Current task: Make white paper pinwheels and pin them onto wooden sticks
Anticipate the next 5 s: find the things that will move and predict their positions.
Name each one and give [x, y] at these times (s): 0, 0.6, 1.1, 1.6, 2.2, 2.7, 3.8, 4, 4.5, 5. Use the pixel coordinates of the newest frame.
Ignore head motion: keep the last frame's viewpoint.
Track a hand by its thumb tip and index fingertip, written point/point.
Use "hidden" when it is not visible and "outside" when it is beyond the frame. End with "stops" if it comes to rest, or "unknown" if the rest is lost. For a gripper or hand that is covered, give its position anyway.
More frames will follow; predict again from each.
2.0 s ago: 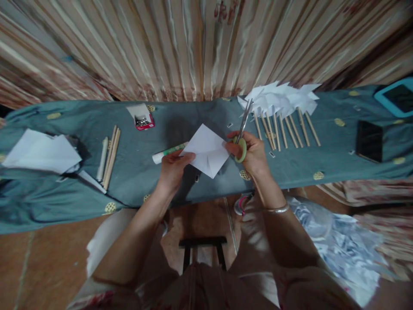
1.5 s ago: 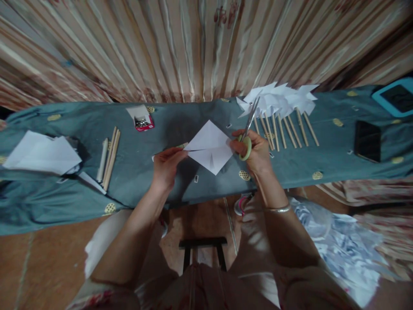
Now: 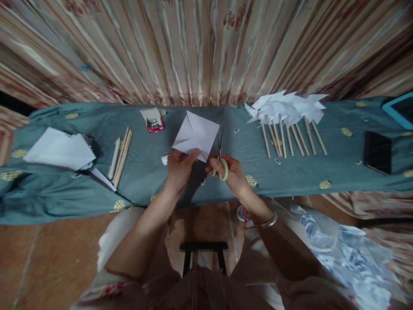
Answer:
white paper square with diagonal cuts: [196, 136] [190, 131] [193, 132] [192, 132] [191, 132] [196, 136] [196, 137] [196, 137] [194, 137] [186, 130]
green-handled scissors: [219, 158] [207, 174] [208, 174] [207, 173] [207, 172] [209, 170] [209, 170] [209, 170] [208, 169] [217, 169]
left hand: [201, 150]/[199, 150] [195, 145]/[192, 144] [198, 147]/[195, 150] [197, 148]/[194, 148] [196, 147]/[194, 146] [199, 151]/[196, 156] [201, 151]/[197, 153] [200, 151]/[196, 153] [199, 151]/[195, 156] [193, 147]/[190, 145]
right hand: [208, 160]/[210, 163] [198, 183]/[199, 183] [199, 180]/[202, 182] [198, 181]/[201, 182] [196, 182]/[200, 179] [197, 180]/[202, 177] [197, 179]/[203, 176] [197, 179]/[203, 176] [196, 179]/[203, 177] [210, 179]/[214, 171]

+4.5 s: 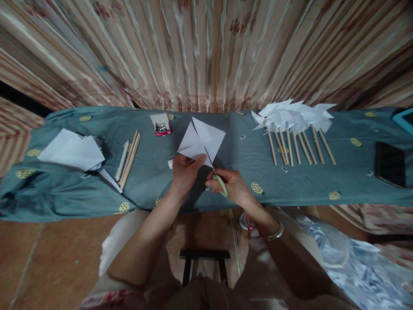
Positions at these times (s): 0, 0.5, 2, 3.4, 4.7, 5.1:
white paper square with diagonal cuts: [201, 142] [195, 135] [218, 168] [220, 166] [219, 170] [218, 170]
green-handled scissors: [216, 175] [223, 175] [253, 160] stops
green and white glue stick: hidden hidden [187, 158] [223, 175] [240, 156] [235, 156]
white glue stick cap: [170, 164] [170, 164] [170, 164] [208, 185] [188, 169] [188, 169]
left hand: [206, 156]/[202, 160] [201, 151]/[197, 150] [216, 185]/[221, 175] [216, 180]/[218, 181] [221, 194]/[224, 178] [221, 195]/[223, 178]
right hand: [203, 183]/[209, 182] [215, 184]/[220, 176] [231, 171]/[223, 164] [218, 179]/[213, 172] [226, 165]/[232, 168] [223, 164]/[231, 168]

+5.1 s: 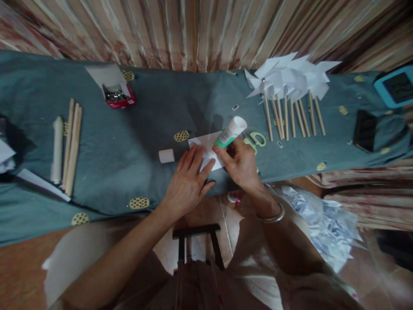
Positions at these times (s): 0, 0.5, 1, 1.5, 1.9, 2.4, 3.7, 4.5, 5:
green and white glue stick: [229, 134] [224, 135] [219, 136] [217, 142] [220, 144] [224, 142] [228, 136] [223, 133] [219, 137]
right hand: [214, 146]/[223, 149] [211, 146]/[220, 149] [207, 147]/[215, 150] [206, 154]/[214, 153] [207, 156]/[215, 155] [211, 155]/[220, 157] [213, 149]/[223, 153] [210, 148]/[220, 151] [206, 151]/[215, 153]

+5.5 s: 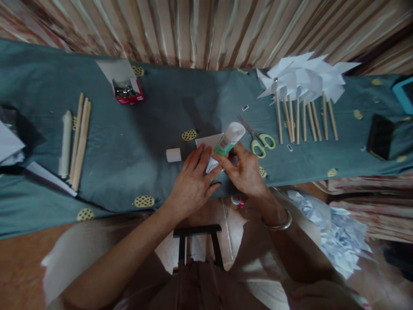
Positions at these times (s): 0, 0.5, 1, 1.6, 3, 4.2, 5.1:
white paper square with diagonal cuts: [213, 152] [214, 152] [214, 152] [214, 153] [214, 153] [223, 165] [223, 165]
green and white glue stick: [228, 141] [232, 143] [235, 142] [238, 138] [237, 136] [238, 132] [225, 141]
white glue stick cap: [174, 155] [174, 155] [174, 155] [174, 155] [174, 155] [171, 152] [192, 154]
left hand: [218, 183]/[221, 166] [218, 184]/[223, 165] [218, 184]/[223, 166] [218, 184]/[223, 166] [217, 184]/[223, 167] [174, 157]/[173, 140] [199, 161]/[195, 143]
right hand: [214, 155]/[223, 157] [218, 157]/[227, 160] [220, 157]/[230, 160] [222, 153]/[231, 156] [219, 150]/[227, 152] [235, 132]/[231, 138] [230, 140]/[224, 143]

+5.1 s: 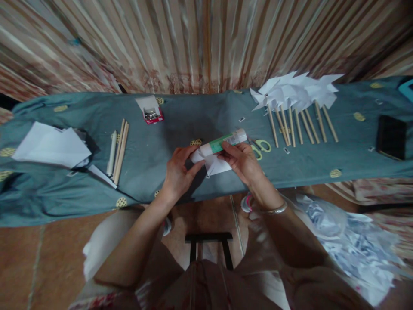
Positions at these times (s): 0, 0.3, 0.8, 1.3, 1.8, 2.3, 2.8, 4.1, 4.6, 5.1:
white paper square with diagonal cuts: [217, 160] [217, 160] [217, 160] [217, 160] [221, 157] [219, 157] [221, 155] [225, 162] [230, 162] [231, 162]
green and white glue stick: [220, 145] [218, 147] [216, 149] [212, 154] [181, 147] stops
white glue stick cap: [197, 156] [196, 156] [197, 158] [195, 164] [169, 159] stops
left hand: [203, 161]/[200, 148] [203, 161]/[200, 149] [204, 164]/[202, 151] [205, 167]/[201, 155] [180, 157]/[177, 152] [212, 177]/[213, 170] [217, 171]/[216, 171] [227, 179]/[226, 177] [232, 180]/[233, 178] [229, 182]/[235, 178]
right hand: [222, 143]/[221, 147] [220, 145]/[219, 147] [211, 151]/[213, 155] [206, 156]/[206, 158] [235, 154]/[227, 151] [229, 164]/[222, 160] [228, 171]/[221, 167] [230, 178]/[226, 179] [235, 179]/[232, 181] [234, 177]/[234, 180]

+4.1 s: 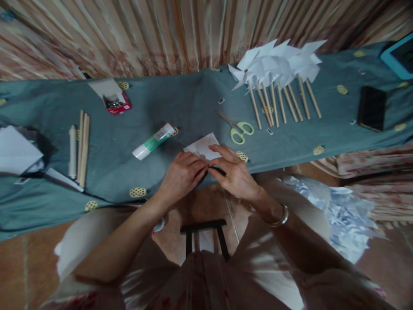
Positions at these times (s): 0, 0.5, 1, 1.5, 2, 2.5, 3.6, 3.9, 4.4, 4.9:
white paper square with diagonal cuts: [203, 151] [207, 150] [208, 149] [208, 150] [208, 150] [208, 150] [207, 150] [207, 151] [201, 149] [194, 151]
left hand: [207, 168]/[207, 167] [212, 170]/[214, 167] [209, 172]/[215, 167] [209, 173]/[214, 167] [211, 172]/[214, 167] [211, 172]/[215, 167] [213, 175]/[213, 167] [208, 174]/[214, 168] [190, 163]/[199, 159] [193, 168]/[197, 162]
right hand: [211, 167]/[207, 169] [216, 168]/[213, 170] [215, 165]/[215, 169] [216, 164]/[216, 168] [216, 165]/[216, 167] [216, 164]/[215, 165] [219, 164]/[206, 161] [226, 156]/[213, 145] [222, 157]/[211, 151] [215, 163]/[203, 158]

